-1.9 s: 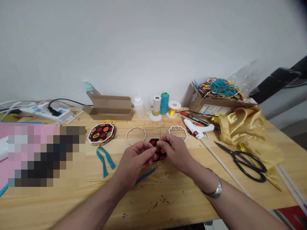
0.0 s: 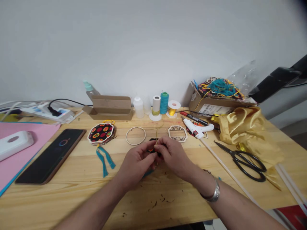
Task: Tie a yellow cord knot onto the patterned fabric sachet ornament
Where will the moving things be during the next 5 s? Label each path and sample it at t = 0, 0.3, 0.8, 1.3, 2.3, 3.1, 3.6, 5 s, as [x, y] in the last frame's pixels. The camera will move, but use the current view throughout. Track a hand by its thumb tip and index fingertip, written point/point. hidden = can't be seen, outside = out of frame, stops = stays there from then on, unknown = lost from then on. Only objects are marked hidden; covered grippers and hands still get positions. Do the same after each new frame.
thin yellow cord: [156, 146] [156, 146] [156, 147] [156, 148] [154, 146] [151, 148] [153, 145] [155, 147]
left hand: [159, 155]/[162, 142] [158, 152]/[160, 146] [156, 151]/[158, 150] [156, 150]/[158, 151] [153, 145]/[154, 149] [151, 144]/[152, 144] [154, 146]/[153, 146] [156, 150]/[159, 150]
right hand: [158, 145]/[157, 151] [157, 146]/[156, 151] [157, 146]/[156, 150] [154, 147]/[157, 149] [157, 148]/[155, 150] [156, 162]/[153, 165] [158, 144]/[157, 148] [153, 146]/[157, 149]

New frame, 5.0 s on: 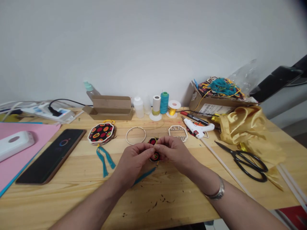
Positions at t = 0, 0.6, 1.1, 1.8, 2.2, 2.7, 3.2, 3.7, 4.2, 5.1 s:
left hand: [156, 150]/[159, 150] [155, 147]/[156, 150] [155, 152]/[158, 151] [156, 156]/[160, 151] [158, 154]/[161, 142] [156, 150]/[159, 148] [156, 149]/[158, 149] [155, 148]/[157, 150] [153, 145]/[153, 147] [153, 147]/[152, 146]
right hand: [153, 146]/[157, 149] [159, 142]/[160, 147] [160, 141]/[162, 145] [158, 142]/[161, 145] [157, 145]/[158, 148] [156, 145]/[158, 149] [155, 146]/[159, 148] [155, 146]/[157, 147] [158, 145]/[159, 150] [155, 161]/[151, 158]

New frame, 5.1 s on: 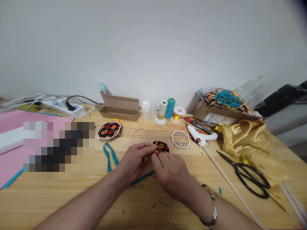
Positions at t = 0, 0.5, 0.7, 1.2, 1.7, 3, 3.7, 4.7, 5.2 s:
left hand: [157, 148]/[156, 148] [159, 148]/[160, 149] [161, 151]/[163, 153] [162, 152]/[164, 153] [161, 151]/[163, 152] [161, 160]/[167, 158] [161, 151]/[164, 150] [161, 151]/[161, 153] [158, 146]/[157, 150]
right hand: [157, 162]/[154, 158] [159, 145]/[157, 151] [158, 147]/[159, 150] [161, 146]/[163, 150] [162, 142]/[163, 153] [162, 144]/[164, 150] [161, 148]/[161, 152] [159, 150]/[162, 152] [162, 149]/[160, 152]

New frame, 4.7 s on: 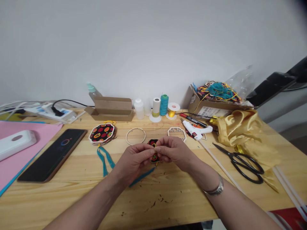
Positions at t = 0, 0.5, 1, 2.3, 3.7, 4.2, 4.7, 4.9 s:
left hand: [156, 149]/[157, 152] [152, 145]/[153, 148] [152, 145]/[153, 146] [156, 148]/[159, 153] [156, 149]/[159, 151] [156, 147]/[156, 150] [156, 154]/[162, 155] [156, 155]/[162, 157]
right hand: [154, 148]/[157, 150] [158, 148]/[156, 150] [155, 154]/[154, 156] [152, 146]/[154, 150] [157, 146]/[157, 150] [160, 143]/[160, 146] [157, 144]/[159, 146] [156, 144]/[159, 146]

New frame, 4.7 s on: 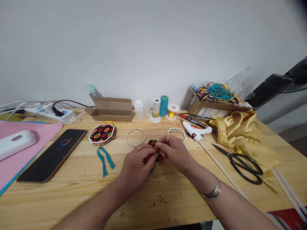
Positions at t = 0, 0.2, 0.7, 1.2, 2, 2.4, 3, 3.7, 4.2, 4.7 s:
thin yellow cord: [156, 147] [156, 147] [157, 148] [155, 148] [155, 147] [154, 147] [154, 146] [150, 148] [150, 149] [152, 147]
left hand: [156, 155]/[161, 156] [156, 155]/[162, 157] [156, 156]/[159, 158] [158, 153]/[161, 147] [156, 151]/[157, 149] [155, 151]/[157, 150] [153, 147]/[153, 149] [152, 145]/[152, 146] [150, 147]/[149, 147] [155, 148]/[156, 152]
right hand: [157, 144]/[159, 147] [156, 144]/[159, 147] [157, 144]/[160, 146] [157, 147]/[156, 151] [156, 148]/[157, 150] [155, 148]/[157, 149] [158, 147]/[157, 150] [155, 158]/[152, 157] [153, 161]/[151, 160] [152, 145]/[150, 151]

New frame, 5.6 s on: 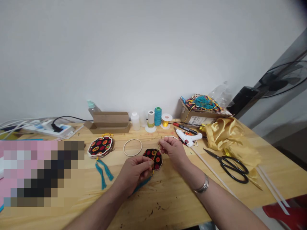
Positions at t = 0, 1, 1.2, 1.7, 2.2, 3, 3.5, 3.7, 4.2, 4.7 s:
thin yellow cord: [156, 155] [149, 154] stops
left hand: [155, 161]/[153, 166] [152, 157]/[153, 160] [150, 156]/[152, 158] [152, 157]/[154, 161] stops
right hand: [159, 141]/[160, 145] [149, 153]/[146, 160] [154, 148]/[152, 146] [149, 154]/[149, 157] [148, 155]/[149, 157] [150, 152]/[152, 156] [150, 151]/[153, 155] [149, 152]/[153, 156] [149, 151]/[152, 157] [148, 156]/[149, 156]

